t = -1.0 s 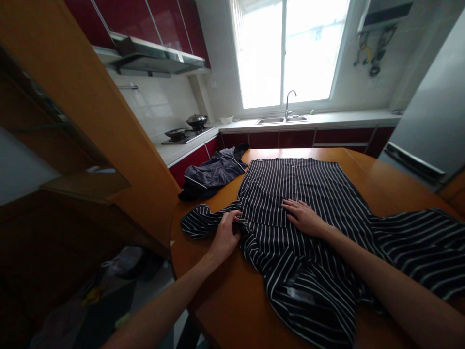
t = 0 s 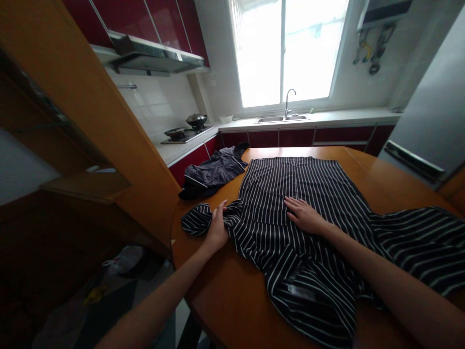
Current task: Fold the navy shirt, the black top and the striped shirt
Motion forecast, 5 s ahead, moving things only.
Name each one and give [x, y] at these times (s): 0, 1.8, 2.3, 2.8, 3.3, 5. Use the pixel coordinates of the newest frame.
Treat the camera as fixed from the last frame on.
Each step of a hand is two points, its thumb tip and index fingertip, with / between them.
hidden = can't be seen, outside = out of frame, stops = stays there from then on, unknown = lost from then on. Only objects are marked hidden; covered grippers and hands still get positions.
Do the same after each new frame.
left hand: [230, 221]/[228, 202] [242, 213]/[241, 216] [241, 206]/[234, 210] [248, 180]/[243, 182] [255, 160]/[253, 159] [264, 157]/[262, 153]
right hand: [288, 214]/[281, 202] [288, 215]/[281, 203] [287, 214]/[282, 203] [287, 214]/[281, 202] [287, 214]/[280, 200] [335, 156]/[340, 156]

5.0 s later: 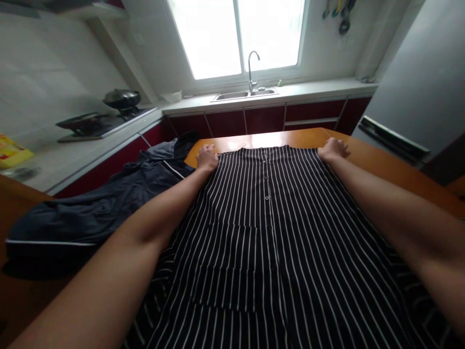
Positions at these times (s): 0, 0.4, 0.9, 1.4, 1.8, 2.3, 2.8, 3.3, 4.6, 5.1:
black and white striped shirt: [275, 254] [276, 254] [274, 258] [280, 281] [280, 281] [282, 285] [282, 257] [281, 241] [276, 259] [284, 259]
left hand: [222, 156]/[220, 149] [244, 159]/[241, 153] [222, 214]/[225, 195] [73, 290]/[83, 279] [77, 316]/[64, 323] outside unknown
right hand: [318, 147]/[323, 146] [282, 161]/[283, 154] [262, 214]/[257, 194] [219, 295]/[216, 263] [199, 316]/[199, 289] [209, 308]/[205, 292] [181, 283]/[185, 255] [249, 241]/[255, 213] [233, 317]/[231, 307] outside

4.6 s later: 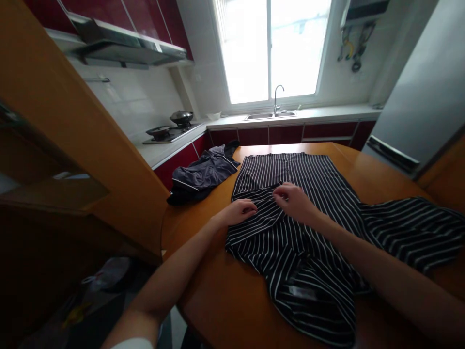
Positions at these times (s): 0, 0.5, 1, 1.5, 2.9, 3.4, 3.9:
left hand: [258, 212]/[259, 214] [256, 211]/[258, 212] [251, 229]/[261, 215] [237, 194]/[235, 198] [234, 196]/[235, 191] [251, 226]/[255, 208] [232, 258]/[238, 252]
right hand: [277, 200]/[275, 202] [277, 292]/[274, 299] [272, 252]/[278, 261] [283, 206]/[281, 197] [290, 202]/[291, 194] [283, 210]/[279, 197] [283, 211]/[279, 198]

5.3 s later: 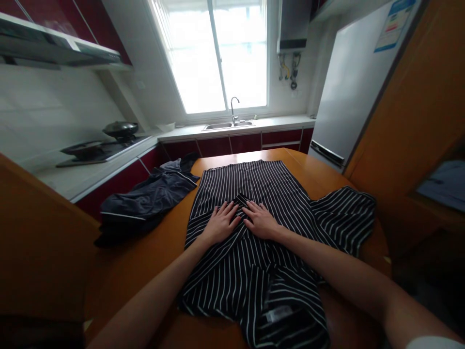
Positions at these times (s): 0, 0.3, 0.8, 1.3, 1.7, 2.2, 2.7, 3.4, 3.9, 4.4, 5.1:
left hand: [240, 219]/[238, 206] [239, 219]/[235, 206] [236, 218]/[235, 205] [236, 220]/[236, 206] [237, 220]/[236, 207] [237, 221]/[237, 207] [237, 221]/[236, 208] [212, 213]/[210, 206] [241, 233]/[244, 216] [240, 226]/[239, 208] [236, 224]/[239, 210]
right hand: [244, 220]/[243, 208] [244, 221]/[242, 209] [244, 219]/[242, 208] [244, 220]/[242, 208] [245, 220]/[242, 210] [245, 220]/[243, 208] [245, 221]/[243, 209] [248, 220]/[245, 210] [255, 216]/[249, 206] [245, 219]/[242, 208] [245, 216]/[244, 202]

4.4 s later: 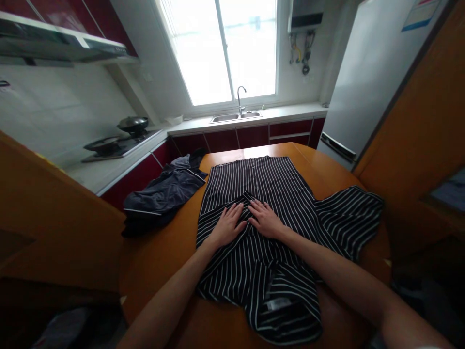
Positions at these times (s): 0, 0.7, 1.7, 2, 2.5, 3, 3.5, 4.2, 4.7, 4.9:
black and white striped shirt: [260, 217] [260, 217] [255, 211] [254, 210] [255, 211] [258, 214] [256, 215] [258, 215] [259, 215] [262, 217]
left hand: [245, 222]/[245, 205] [242, 220]/[245, 207] [244, 220]/[245, 207] [244, 219]/[245, 207] [244, 220]/[246, 208] [244, 220]/[246, 207] [244, 219]/[245, 206] [258, 203]/[259, 195] [257, 203]/[257, 200] [248, 238]/[249, 226]
right hand: [250, 217]/[248, 205] [250, 214]/[250, 200] [378, 201]/[382, 199] [383, 204]/[385, 212] [376, 193]/[376, 190] [266, 204]/[265, 201] [310, 193]/[306, 192] [308, 196]/[305, 198] stops

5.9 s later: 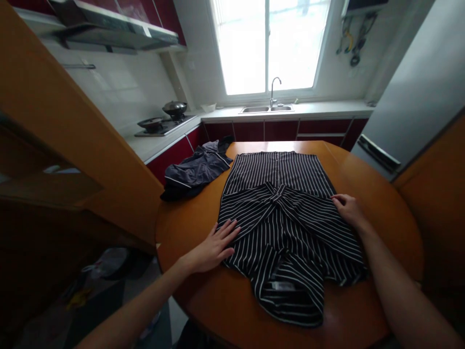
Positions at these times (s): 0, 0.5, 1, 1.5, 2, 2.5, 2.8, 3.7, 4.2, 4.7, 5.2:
black and white striped shirt: [280, 208] [274, 204] [274, 203] [273, 203] [275, 204] [273, 201] [276, 201] [280, 207] stops
left hand: [235, 246]/[242, 227] [279, 196]/[274, 195] [275, 184]/[277, 185] [265, 184]/[269, 184] [277, 191]/[281, 187] [290, 195]/[292, 188] [291, 196]/[294, 189] [253, 321]/[274, 278] [248, 286]/[268, 280] [242, 279]/[259, 267] [213, 255]/[228, 248]
right hand: [333, 200]/[330, 199] [338, 195]/[330, 196] [334, 194]/[329, 195] [331, 199]/[328, 198] [345, 196]/[337, 192] [323, 214]/[324, 200] [332, 254]/[326, 231] [323, 329]/[300, 277] [325, 300]/[301, 282] [325, 298]/[302, 276] [361, 277]/[338, 258]

